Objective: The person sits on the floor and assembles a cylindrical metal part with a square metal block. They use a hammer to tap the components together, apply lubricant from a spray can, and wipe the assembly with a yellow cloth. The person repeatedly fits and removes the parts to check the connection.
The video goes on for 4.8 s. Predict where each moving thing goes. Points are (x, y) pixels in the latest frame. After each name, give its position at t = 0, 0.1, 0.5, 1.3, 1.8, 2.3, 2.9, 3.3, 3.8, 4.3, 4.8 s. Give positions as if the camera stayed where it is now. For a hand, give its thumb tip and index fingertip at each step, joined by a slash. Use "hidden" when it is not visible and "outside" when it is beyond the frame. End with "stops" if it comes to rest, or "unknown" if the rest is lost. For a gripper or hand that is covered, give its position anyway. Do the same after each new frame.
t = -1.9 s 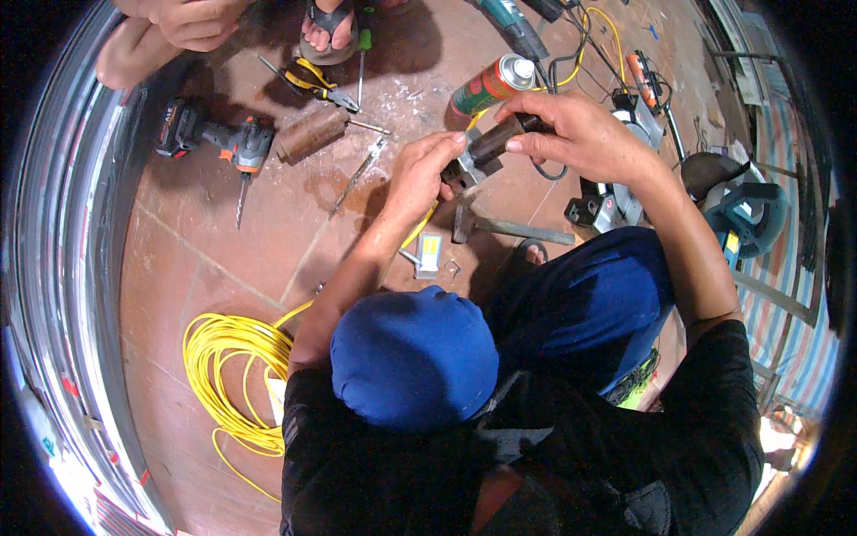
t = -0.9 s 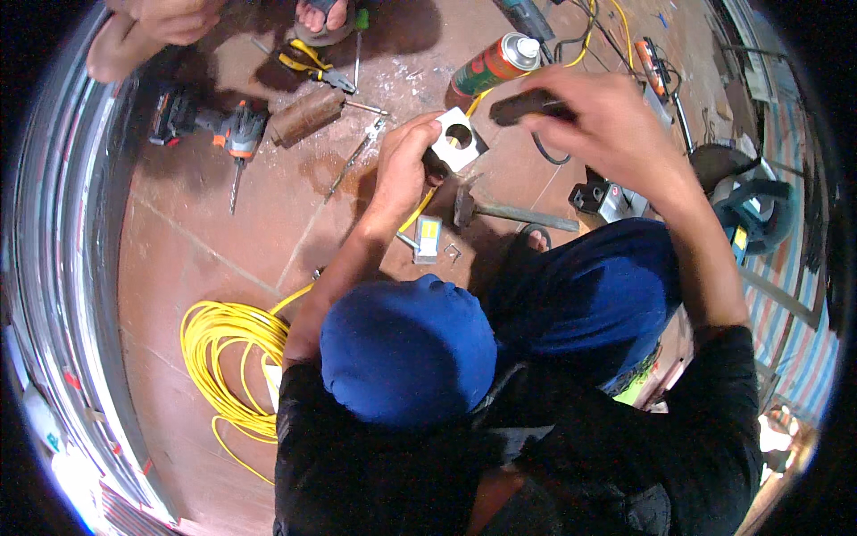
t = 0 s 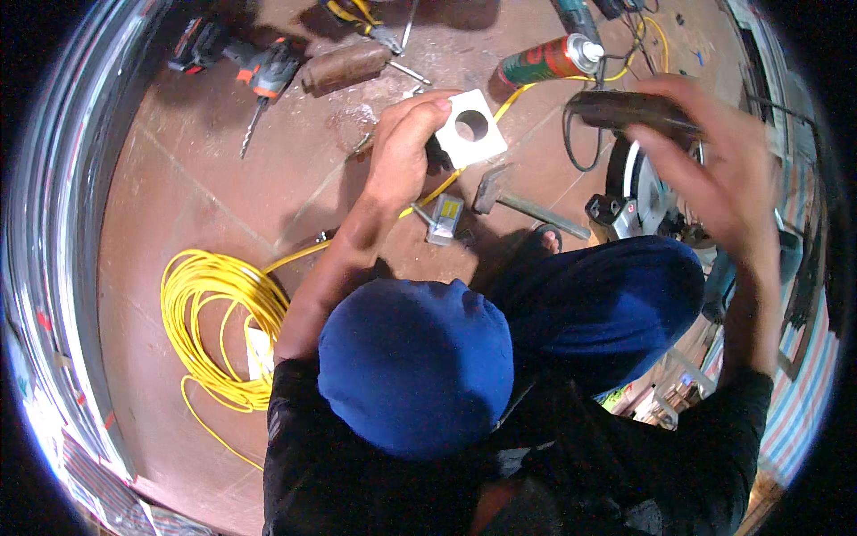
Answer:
dark cylindrical metal part: (629, 113) (615, 96) (560, 69) (548, 62) (555, 67) (546, 70) (562, 16) (527, 7) outside (594, 25) (597, 65)
square metal block with a bore: (467, 130) (469, 130) (472, 133) outside stops
left hand: (437, 104)/(467, 99) (439, 106)/(469, 104) (446, 123)/(454, 121) (531, 90)/(543, 66) (521, 98)/(529, 74) (525, 87)/(517, 67) (586, 8)/outside (565, 17)/outside outside outside/(564, 8) (545, 24)/(571, 94)
right hand: (605, 112)/(602, 72) (594, 104)/(589, 63) (578, 87)/(576, 59) (566, 81)/(551, 59) (565, 84)/(559, 63) (592, 81)/(568, 55) (570, 59)/(545, 83) (584, 42)/(554, 33) (610, 33)/(591, 44) (636, 67)/(624, 19) (631, 90)/(619, 32)

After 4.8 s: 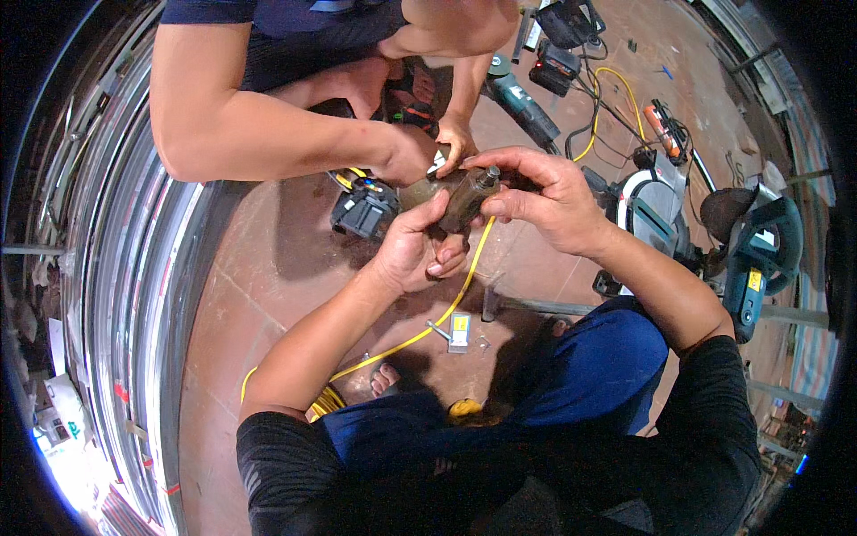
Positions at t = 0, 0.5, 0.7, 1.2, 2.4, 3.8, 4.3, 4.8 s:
dark cylindrical metal part: (469, 198) (477, 170) (483, 184) (509, 247) (503, 270) (478, 195) (464, 200) (459, 220)
left hand: (433, 183)/(469, 224) (477, 194)/(467, 169) (486, 203)/(474, 158) (526, 277)/(524, 231) (533, 293)/(515, 273) (493, 221)/(483, 199) (477, 229)/(462, 216) (469, 248)/(464, 227)
right hand: (484, 209)/(468, 167) (515, 164)/(502, 154) (496, 214)/(484, 187) (508, 293)/(476, 251) (526, 230)/(514, 201) (471, 202)/(465, 187) (410, 176)/(397, 156) (206, 101)/(224, 78)

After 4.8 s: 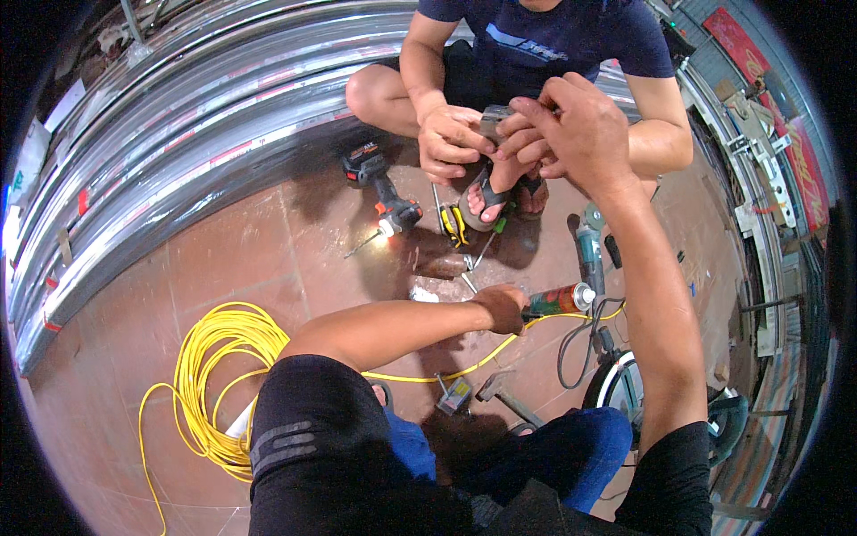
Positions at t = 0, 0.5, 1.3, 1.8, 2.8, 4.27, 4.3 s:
dark cylindrical metal part: (524, 311) (531, 300) (552, 311) (578, 273) (582, 300) (616, 296) (617, 297)
left hand: (519, 335)/(520, 318) (540, 317)/(527, 309) (574, 290)/(559, 319) (571, 284)/(573, 272) (576, 326)/(572, 309) (613, 291)/(614, 274) (614, 298)/(616, 277)
right hand: (525, 103)/(544, 105) (576, 243)/(584, 242) (561, 312)/(565, 296) (592, 275)/(593, 269) (597, 292)/(591, 284) (618, 320)/(617, 302) (616, 321)/(614, 303)

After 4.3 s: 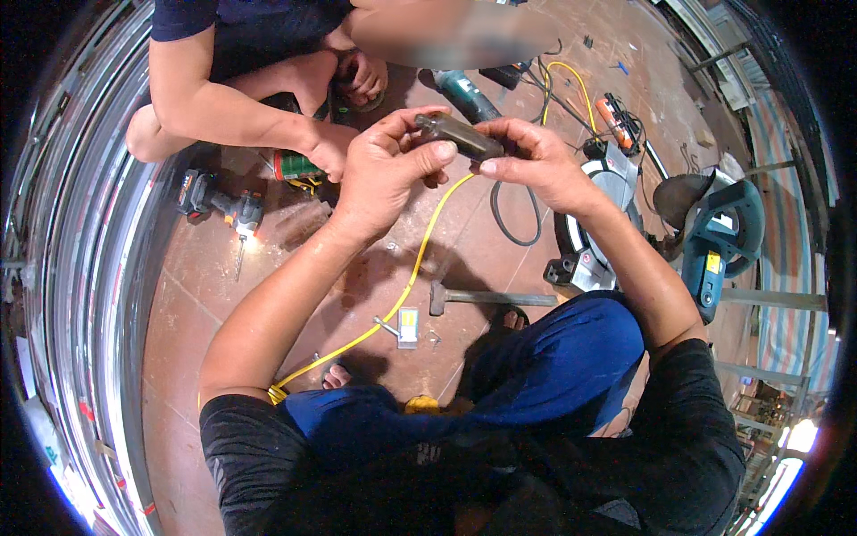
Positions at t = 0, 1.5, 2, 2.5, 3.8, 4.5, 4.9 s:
dark cylindrical metal part: (463, 137) (455, 135) (455, 149) (465, 159) (469, 154) (438, 113) (440, 119)
left hand: (448, 145)/(445, 114) (430, 158)/(420, 123) (452, 177)/(447, 145) (470, 190)/(448, 164) (482, 185)/(461, 166) (437, 117)/(432, 98) (437, 118)/(437, 94)
right hand: (482, 167)/(474, 142) (471, 155)/(467, 121) (473, 155)/(461, 129) (478, 129)/(462, 132) (489, 123)/(475, 121) (498, 115)/(488, 113) (476, 152)/(463, 131)

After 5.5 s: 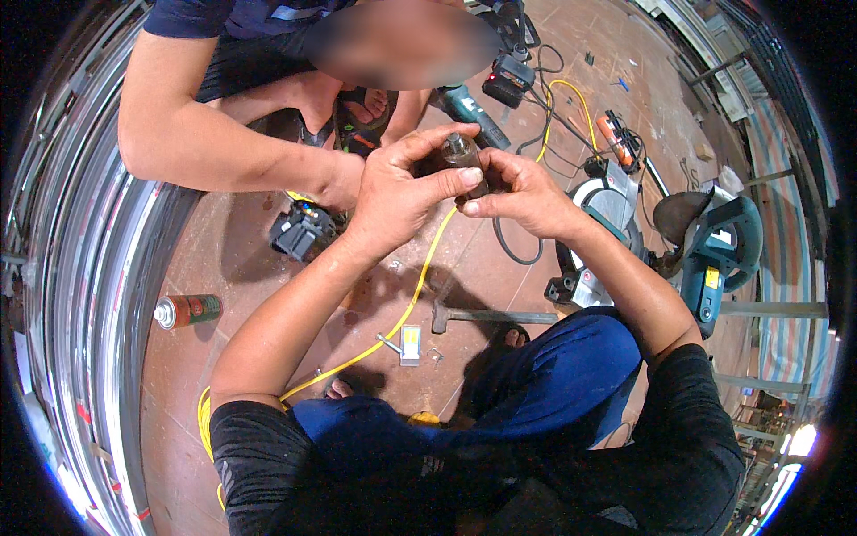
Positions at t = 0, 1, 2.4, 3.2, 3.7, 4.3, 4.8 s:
dark cylindrical metal part: (463, 163) (461, 162) (334, 321) (378, 348) (208, 412) (293, 455) (343, 376)
left hand: (477, 180)/(472, 133) (460, 138)/(463, 148) (360, 329)/(349, 321) (401, 362)/(400, 350) (221, 404)/(225, 408) (308, 445)/(302, 449) (361, 384)/(349, 367)
right hand: (467, 209)/(461, 179) (463, 205)/(454, 172) (525, 300)/(523, 294) (377, 342)/(399, 342) (427, 294)/(439, 288) (435, 352)/(434, 347) (455, 333)/(445, 325)

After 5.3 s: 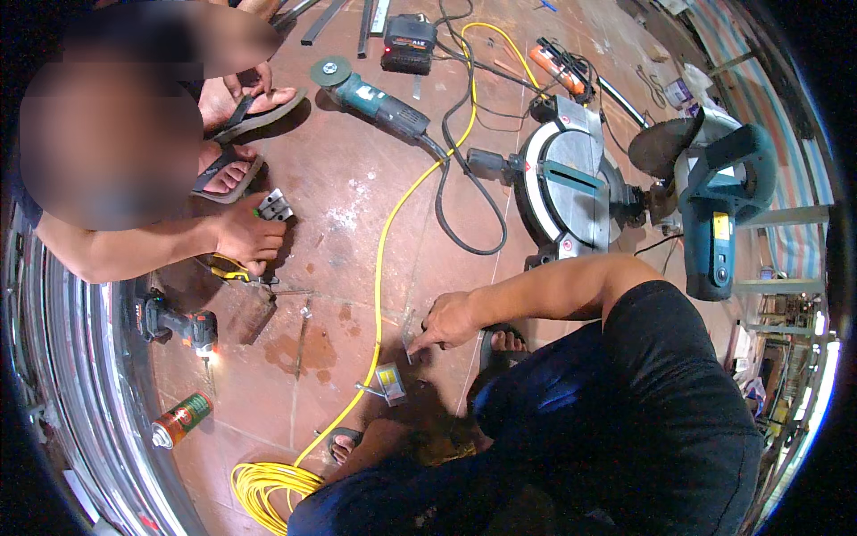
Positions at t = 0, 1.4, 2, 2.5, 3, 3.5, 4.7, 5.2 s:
dark cylindrical metal part: hidden (364, 367) (378, 344) (318, 371) (330, 378) (302, 447) hidden hidden
left hand: (400, 420)/(392, 400) (387, 375)/(378, 363) (391, 368)/(378, 345) (344, 396)/(323, 375) (353, 398)/(338, 379) (296, 453)/(315, 433) outside outside
right hand: (445, 348)/(412, 350) (372, 359)/(366, 349) (380, 328)/(380, 322) (307, 345)/(305, 339) (321, 367)/(323, 359) (440, 207)/(454, 205) outside outside

